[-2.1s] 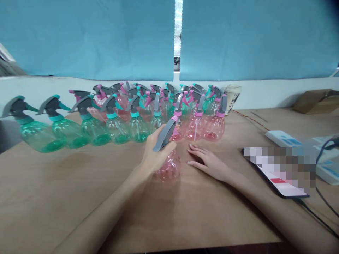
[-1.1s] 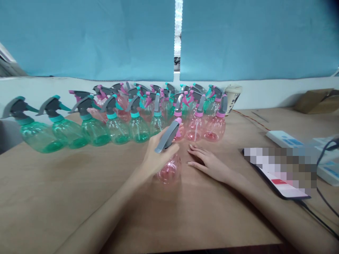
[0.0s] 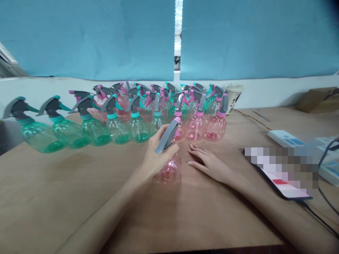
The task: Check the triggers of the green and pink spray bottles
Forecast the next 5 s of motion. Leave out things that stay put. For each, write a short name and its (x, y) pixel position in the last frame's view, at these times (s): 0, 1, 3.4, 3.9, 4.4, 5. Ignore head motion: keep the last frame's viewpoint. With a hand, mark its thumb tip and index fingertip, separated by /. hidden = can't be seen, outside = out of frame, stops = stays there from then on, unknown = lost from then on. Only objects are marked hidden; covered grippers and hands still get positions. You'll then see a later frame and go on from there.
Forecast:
pink spray bottle: (168, 159) (168, 160) (170, 160) (175, 162) (203, 163) (260, 147)
left hand: (174, 147)/(176, 134) (172, 147)/(176, 138) (177, 144)/(176, 143) (177, 144)/(180, 131) (199, 143)/(199, 126) (263, 138)/(244, 114)
right hand: (190, 164)/(187, 151) (190, 164)/(188, 151) (190, 164)/(187, 151) (190, 163)/(187, 151) (203, 156)/(195, 151) (228, 161)/(231, 142)

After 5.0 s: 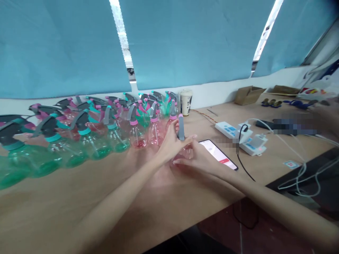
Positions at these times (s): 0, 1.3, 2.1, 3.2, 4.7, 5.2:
pink spray bottle: (183, 147) (191, 125) stops
green spray bottle: outside outside outside outside (136, 163) (135, 162)
left hand: (195, 137)/(183, 119) (153, 177)/(155, 165) outside outside (127, 184)/(126, 165) (127, 183)/(126, 166)
right hand: (177, 161)/(180, 143) (182, 137)/(190, 122) (30, 205)/(31, 197) outside (134, 152)/(131, 147) (134, 151)/(130, 147)

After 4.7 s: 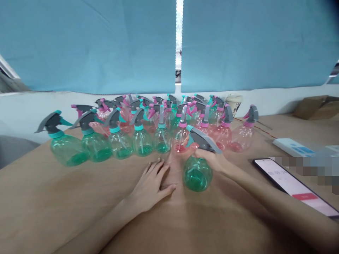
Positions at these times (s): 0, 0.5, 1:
right hand: (196, 153)/(193, 147) (196, 153)/(192, 147) (194, 153)/(183, 142)

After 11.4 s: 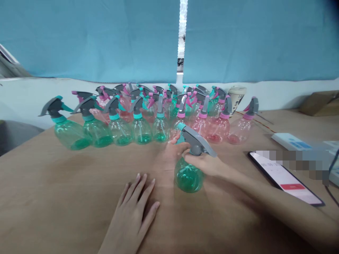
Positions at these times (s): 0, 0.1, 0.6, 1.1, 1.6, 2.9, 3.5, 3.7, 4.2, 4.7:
right hand: (187, 157)/(177, 144) (187, 157)/(180, 146) (185, 157)/(182, 147) (185, 155)/(174, 137) (185, 156)/(175, 136) (187, 157)/(178, 143) (187, 156)/(182, 145) (188, 157)/(180, 143) (188, 157)/(181, 146) (186, 156)/(174, 136)

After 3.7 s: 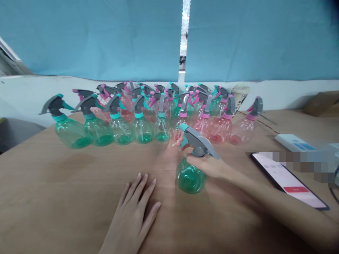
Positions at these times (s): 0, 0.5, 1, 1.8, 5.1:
green spray bottle: (192, 168) (191, 167) (191, 166) (191, 167) (140, 181)
left hand: (156, 205)/(155, 182) (155, 205)/(155, 181) (155, 205)/(155, 182) (155, 205)/(155, 182) (129, 225)/(128, 187)
right hand: (190, 158)/(181, 144) (190, 158)/(183, 146) (188, 157)/(175, 136) (188, 157)/(178, 141) (134, 163)/(124, 148)

